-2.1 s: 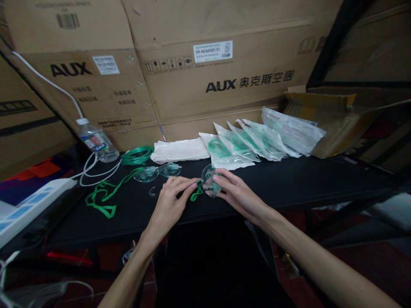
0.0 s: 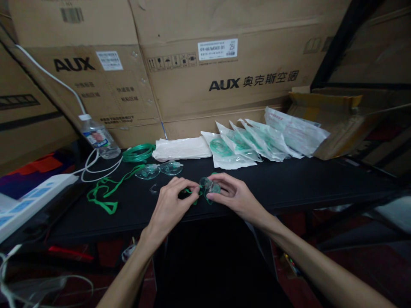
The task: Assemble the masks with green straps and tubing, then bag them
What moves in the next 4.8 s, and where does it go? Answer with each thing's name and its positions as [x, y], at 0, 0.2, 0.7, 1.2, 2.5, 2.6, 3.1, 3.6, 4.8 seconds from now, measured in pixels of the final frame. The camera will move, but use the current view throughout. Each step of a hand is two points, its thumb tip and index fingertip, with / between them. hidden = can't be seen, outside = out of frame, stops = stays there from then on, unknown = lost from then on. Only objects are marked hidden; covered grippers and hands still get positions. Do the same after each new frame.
left hand: [197, 189]/[199, 192] [194, 192]/[197, 194] [193, 193]/[194, 196] [195, 193]/[196, 195] [192, 196]/[194, 197] [192, 196]/[193, 198] [192, 196]/[193, 198] [195, 187]/[196, 190] [204, 196]/[205, 182]

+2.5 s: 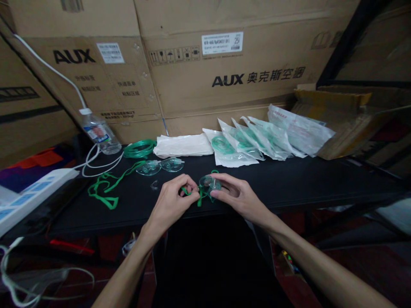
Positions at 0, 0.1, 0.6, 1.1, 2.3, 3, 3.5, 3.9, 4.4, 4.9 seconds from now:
clear oxygen mask: [210, 186] [209, 187] [209, 188] [210, 186] [206, 191] [207, 192] [206, 190] [199, 190] [203, 188] [211, 181]
green elastic strap: [198, 194] [198, 194] [198, 195] [200, 194] [195, 190] [197, 194] [195, 192] [198, 185] [195, 189] [195, 197]
left hand: [193, 193]/[195, 194] [193, 193]/[194, 194] [194, 193]/[195, 195] [197, 184]/[198, 187] [205, 193]/[206, 179] [209, 198]/[207, 187] [202, 195]/[204, 188] [196, 191]/[197, 185] [201, 192]/[201, 183] [206, 195]/[204, 179]
right hand: [211, 196]/[206, 179] [211, 198]/[206, 180] [210, 199]/[204, 183] [211, 196]/[205, 181] [213, 190]/[209, 184] [209, 189]/[207, 192] [216, 185]/[213, 191] [224, 179]/[222, 181] [219, 182]/[217, 184] [211, 184]/[208, 178]

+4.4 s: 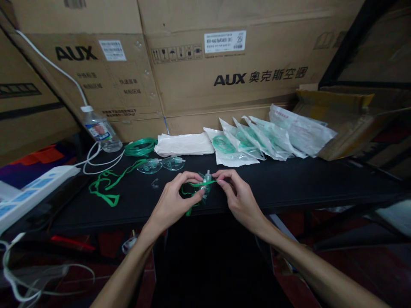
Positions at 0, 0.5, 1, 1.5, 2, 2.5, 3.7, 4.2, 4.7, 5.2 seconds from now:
clear oxygen mask: [204, 187] [212, 180] [222, 177] [227, 177] [226, 178] [227, 178] [223, 175] [219, 182] [217, 187] [214, 187]
green elastic strap: [196, 187] [196, 196] [199, 191] [198, 189] [205, 180] [201, 188] [201, 191] [200, 191] [199, 198] [199, 197]
left hand: [202, 190]/[202, 182] [207, 194]/[205, 178] [200, 208]/[197, 206] [180, 199]/[179, 192] [202, 196]/[210, 192] [206, 187]/[209, 180] [207, 179]/[206, 177] [205, 179]/[206, 178] [209, 179]/[208, 172] [210, 186]/[210, 174]
right hand: [220, 181]/[218, 182] [212, 183]/[209, 176] [223, 171]/[219, 171] [230, 165]/[225, 170] [229, 167]/[223, 170] [228, 169]/[221, 165] [217, 187]/[223, 170] [213, 194]/[216, 175] [216, 198]/[212, 188] [216, 187]/[215, 181]

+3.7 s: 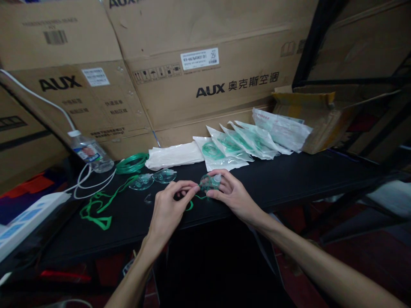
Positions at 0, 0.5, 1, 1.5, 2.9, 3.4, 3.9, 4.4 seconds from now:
clear oxygen mask: [211, 183] [208, 191] [206, 196] [204, 196] [196, 191] [206, 185] [213, 177] [212, 179]
green elastic strap: [191, 202] [190, 203] [190, 210] [190, 208] [182, 193] [189, 194] [187, 188] [189, 189]
coil of green tubing: [132, 163] [132, 163] [132, 163] [132, 163] [132, 163] [132, 163] [136, 159] [139, 158]
left hand: [197, 189]/[196, 186] [195, 189]/[196, 188] [198, 189]/[198, 181] [200, 196]/[200, 184] [191, 199]/[196, 192] [187, 195]/[185, 185] [142, 162]/[139, 159] [141, 164]/[140, 162]
right hand: [205, 196]/[210, 178] [203, 203]/[204, 185] [207, 206]/[200, 198] [205, 196]/[203, 191] [207, 188]/[207, 177] [204, 189]/[204, 179] [212, 178]/[210, 171] [210, 181]/[208, 174]

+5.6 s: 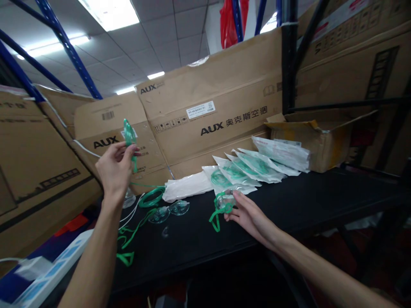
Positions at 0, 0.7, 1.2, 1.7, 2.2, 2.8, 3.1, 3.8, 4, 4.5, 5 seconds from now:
clear oxygen mask: [225, 202] [250, 239] [244, 209] [234, 208] [244, 215] [235, 230] [226, 234] [231, 218] [232, 211] [237, 217] [230, 220]
green elastic strap: [216, 217] [261, 261] [257, 249] [259, 252] [260, 252] [250, 261] [240, 267] [233, 256] [235, 247] [240, 255] [258, 260]
coil of green tubing: [130, 144] [211, 208] [213, 231] [213, 231] [207, 225] [207, 227] [205, 226] [204, 223] stops
left hand: [136, 146]/[133, 144] [202, 232]/[208, 222] [192, 241]/[199, 238] [192, 223]/[193, 226] [185, 231]/[192, 233] [196, 245]/[202, 245] [211, 237]/[214, 235] [212, 237]/[215, 231] [211, 234]/[214, 230] [211, 234]/[213, 230] [208, 228]/[211, 226]
right hand: [233, 193]/[227, 196] [233, 217]/[237, 228] [239, 210]/[240, 211] [237, 215]/[229, 208] [243, 224]/[240, 227] [230, 242]/[229, 242] [219, 243]/[219, 240] [223, 214]/[225, 224] [228, 203]/[228, 215] [234, 221]/[231, 214] [228, 229]/[223, 214]

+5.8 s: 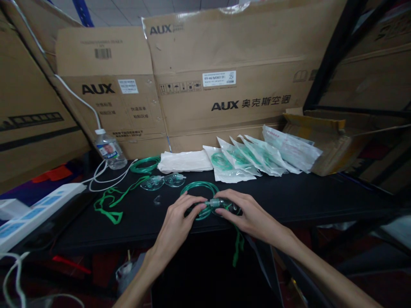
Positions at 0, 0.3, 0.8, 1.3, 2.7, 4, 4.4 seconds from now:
clear oxygen mask: [223, 205] [225, 204] [220, 203] [220, 201] [225, 209] [235, 207] [214, 210]
green elastic strap: [238, 244] [240, 245] [238, 243] [240, 238] [230, 238] [205, 216] [195, 197]
left hand: [204, 205]/[208, 204] [206, 206]/[210, 204] [204, 201]/[202, 215] [207, 202]/[209, 208] [208, 198]/[211, 203] [186, 218]/[189, 219] [187, 187]/[196, 184]
right hand: [217, 213]/[212, 202] [217, 209]/[213, 204] [216, 208]/[209, 199] [218, 207]/[213, 200] [215, 201]/[219, 212] [217, 192]/[223, 199] [219, 199]/[220, 201]

